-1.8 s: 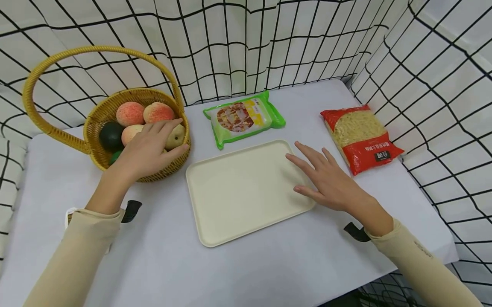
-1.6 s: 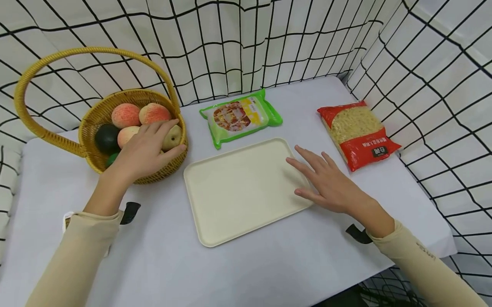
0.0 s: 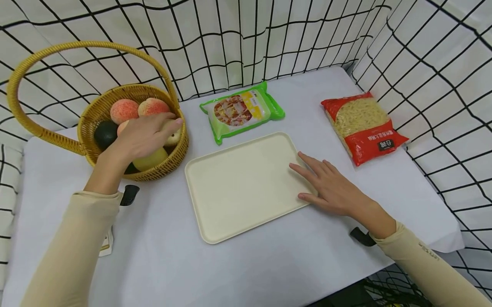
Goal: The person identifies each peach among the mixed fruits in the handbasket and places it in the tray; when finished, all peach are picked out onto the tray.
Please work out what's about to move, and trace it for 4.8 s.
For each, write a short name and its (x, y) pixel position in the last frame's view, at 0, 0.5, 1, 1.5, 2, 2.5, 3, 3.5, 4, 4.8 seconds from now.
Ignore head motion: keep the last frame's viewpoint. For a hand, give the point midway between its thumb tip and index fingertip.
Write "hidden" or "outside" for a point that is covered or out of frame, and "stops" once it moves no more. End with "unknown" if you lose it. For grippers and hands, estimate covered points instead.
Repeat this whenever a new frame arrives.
pale yellow peach: (174, 135) (174, 135) (174, 135) (174, 135) (174, 135) (174, 135) (174, 135) (174, 127) (170, 124) (190, 126)
left hand: (171, 118) (176, 122) (176, 123) (177, 124) (179, 125) (179, 122) (178, 121) (178, 120) (178, 124) (193, 131)

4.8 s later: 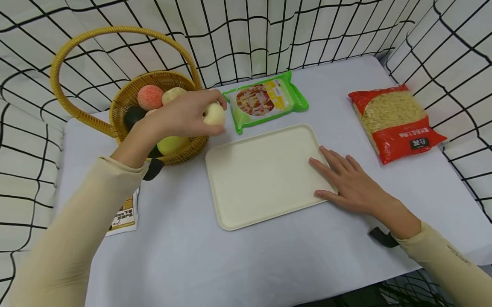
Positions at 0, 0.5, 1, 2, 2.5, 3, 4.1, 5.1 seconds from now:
pale yellow peach: (213, 115) (243, 141) (253, 164) (244, 170) (247, 169) (241, 168) stops
left hand: (215, 120) (245, 144) (255, 164) (252, 169) (251, 168) (249, 147) (180, 90) (184, 85)

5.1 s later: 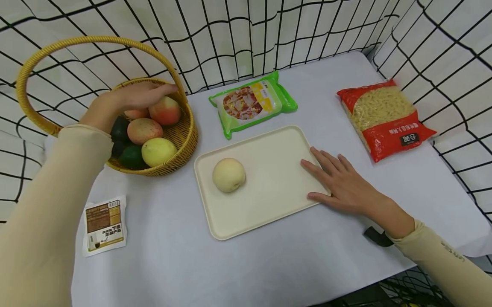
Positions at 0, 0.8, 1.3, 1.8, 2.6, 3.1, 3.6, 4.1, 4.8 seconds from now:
red and yellow peach: (165, 111) (172, 113) (169, 109) (160, 110) (184, 138) (212, 172) (229, 209) (236, 220) (238, 219)
left hand: (166, 91) (168, 114) (167, 111) (162, 114) (186, 143) (210, 176) (226, 213) (228, 224) (233, 221)

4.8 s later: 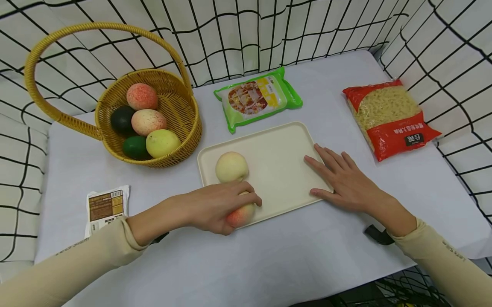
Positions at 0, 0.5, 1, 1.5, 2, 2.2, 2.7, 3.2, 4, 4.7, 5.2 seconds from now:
red speckled peach: (142, 97) (142, 97) (142, 97) (142, 97) (142, 97) (142, 97) (142, 97) (142, 97) (142, 97) (142, 97) (154, 98)
left hand: (236, 215) (239, 217) (226, 173) (181, 123) (137, 86) (126, 77) (125, 73) (127, 78) (136, 83) (148, 84) (161, 84)

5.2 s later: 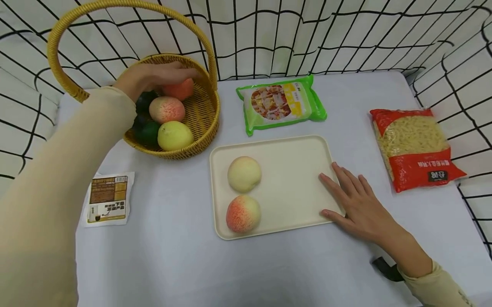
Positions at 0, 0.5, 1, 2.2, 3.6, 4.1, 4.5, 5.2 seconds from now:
red speckled peach: (178, 87) (168, 76) (161, 86) (217, 117) (298, 199) (300, 208) (297, 209) (292, 205)
left hand: (186, 73) (177, 78) (169, 85) (225, 120) (295, 204) (296, 209) (297, 212) (284, 169)

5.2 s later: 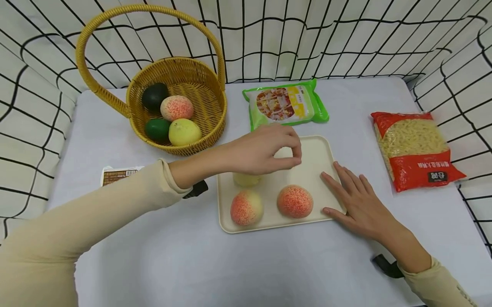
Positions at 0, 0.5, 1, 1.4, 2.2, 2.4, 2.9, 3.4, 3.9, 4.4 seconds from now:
pink speckled peach: (177, 108) (177, 108) (177, 108) (177, 108) (177, 108) (177, 108) (185, 104) (186, 95) (204, 104) (254, 132)
left hand: (287, 164) (247, 123) (203, 88) (180, 79) (186, 93) (188, 97) (194, 104) (194, 99) (212, 110) (256, 137)

